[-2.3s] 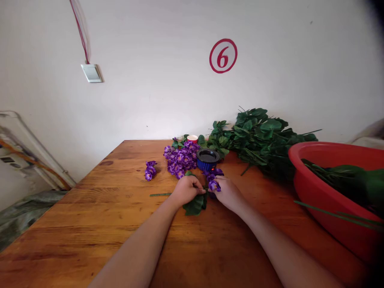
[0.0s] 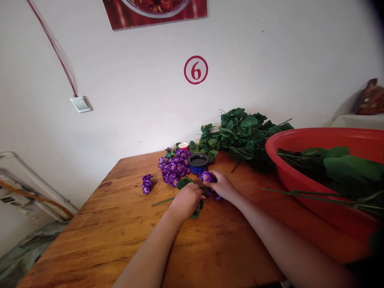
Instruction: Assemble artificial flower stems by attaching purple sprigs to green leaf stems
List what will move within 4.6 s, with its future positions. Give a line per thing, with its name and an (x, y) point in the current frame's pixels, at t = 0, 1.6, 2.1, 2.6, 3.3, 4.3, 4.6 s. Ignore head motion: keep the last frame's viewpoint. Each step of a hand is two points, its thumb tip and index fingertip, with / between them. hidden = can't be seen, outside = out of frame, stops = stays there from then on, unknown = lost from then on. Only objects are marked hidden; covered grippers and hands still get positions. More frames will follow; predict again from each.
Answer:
green leaf stem with purple flowers: (197, 200) hidden hidden (194, 209) stops
purple flower sprig: (147, 184) (141, 188) (144, 190) (174, 170) (187, 189) stops
right hand: (205, 182)/(204, 174) (149, 194)/(147, 194) (154, 188)/(143, 181) (176, 174)/(172, 168) (196, 191)/(187, 182) (189, 191)/(183, 186) (191, 188)/(185, 192)

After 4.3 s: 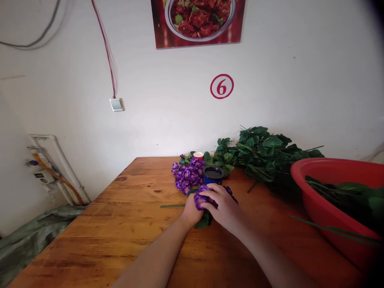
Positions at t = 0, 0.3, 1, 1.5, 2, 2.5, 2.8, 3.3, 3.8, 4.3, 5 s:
green leaf stem with purple flowers: (205, 218) (205, 217) (208, 207) stops
purple flower sprig: (203, 198) (202, 198) (219, 167) (214, 170) (215, 167) (222, 172) (237, 188) (234, 189) stops
left hand: (207, 200)/(207, 201) (208, 198)/(208, 205) (216, 203)/(212, 207) (216, 202)/(212, 206) (216, 201)/(212, 206) (215, 201)/(212, 206) (215, 200)/(210, 205) stops
right hand: (205, 201)/(199, 194) (207, 198)/(200, 200) (222, 164)/(221, 166) (219, 167)/(217, 169) (220, 166)/(218, 168) (224, 169)/(224, 170) (242, 185)/(241, 185) (239, 186)/(238, 187) stops

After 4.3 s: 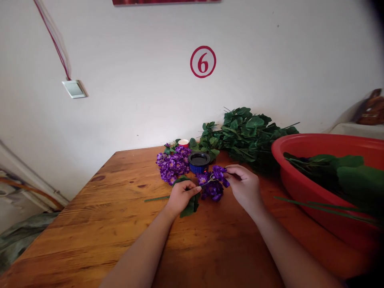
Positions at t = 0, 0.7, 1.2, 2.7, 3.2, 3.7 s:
green leaf stem with purple flowers: (194, 196) (194, 196) (193, 196) (192, 196) (193, 195) (195, 187)
purple flower sprig: (220, 176) (217, 177) (219, 179) (213, 186) (218, 179) (223, 174)
left hand: (200, 187)/(196, 194) (200, 187)/(195, 193) (199, 187)/(195, 193) (198, 193)/(194, 196) (201, 190)/(198, 190) (203, 200)/(208, 200)
right hand: (224, 172)/(223, 173) (222, 173)/(221, 174) (220, 175)/(218, 164) (213, 189)/(210, 190) (213, 182)/(211, 181) (217, 176)/(216, 172)

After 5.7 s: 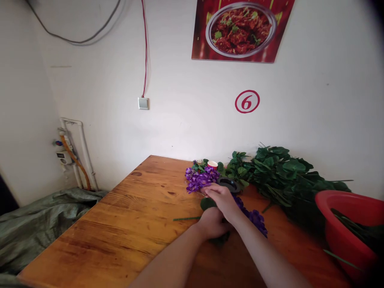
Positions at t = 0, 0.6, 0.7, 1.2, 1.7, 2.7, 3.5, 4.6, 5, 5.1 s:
green leaf stem with purple flowers: (219, 220) (227, 228) (227, 228) (221, 228) (226, 217) (226, 217) (226, 221) stops
purple flower sprig: (199, 183) (223, 210) (225, 210) (226, 213) (243, 179) (239, 180) (245, 209) (244, 207) (250, 215) (250, 216)
left hand: (233, 227)/(235, 218) (235, 213)/(240, 212) (235, 214)/(241, 214) (227, 217)/(230, 221) (237, 222)/(233, 213) (237, 220)/(231, 212) stops
right hand: (206, 190)/(201, 191) (232, 211)/(231, 209) (231, 213)/(230, 198) (231, 215)/(224, 214) (250, 178)/(248, 180) (243, 177)/(242, 179) (253, 205)/(252, 204) (251, 204)/(248, 202) (244, 217)/(243, 213) (243, 217)/(242, 215)

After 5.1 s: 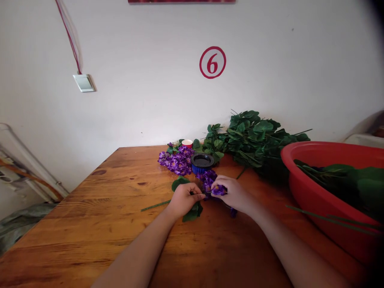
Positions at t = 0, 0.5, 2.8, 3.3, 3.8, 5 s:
green leaf stem with purple flowers: (196, 202) (195, 203) (183, 177) (181, 180) (180, 161) (178, 168)
left hand: (205, 196)/(201, 198) (205, 198)/(201, 200) (158, 161)/(161, 168) (162, 165)/(165, 173) (174, 164)/(174, 161) unknown
right hand: (213, 193)/(212, 191) (216, 192)/(213, 198) (185, 234)/(182, 235) (182, 249)/(175, 235) (203, 209)/(193, 205) (201, 209)/(195, 208)

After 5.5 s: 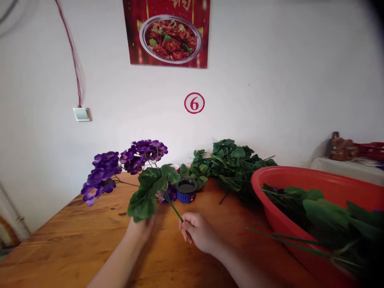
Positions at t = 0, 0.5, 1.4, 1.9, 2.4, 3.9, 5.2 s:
green leaf stem with purple flowers: (147, 182) (321, 171) (301, 194) stops
green leaf stem: (233, 184) (233, 184) (233, 184) (233, 184) (233, 184) (224, 183) (214, 178)
right hand: (180, 224)/(180, 231) (243, 176)/(236, 171) (210, 195)/(210, 194) (214, 196)/(214, 194) (224, 191)/(227, 190) (218, 194)/(221, 193) (216, 193)/(216, 189)

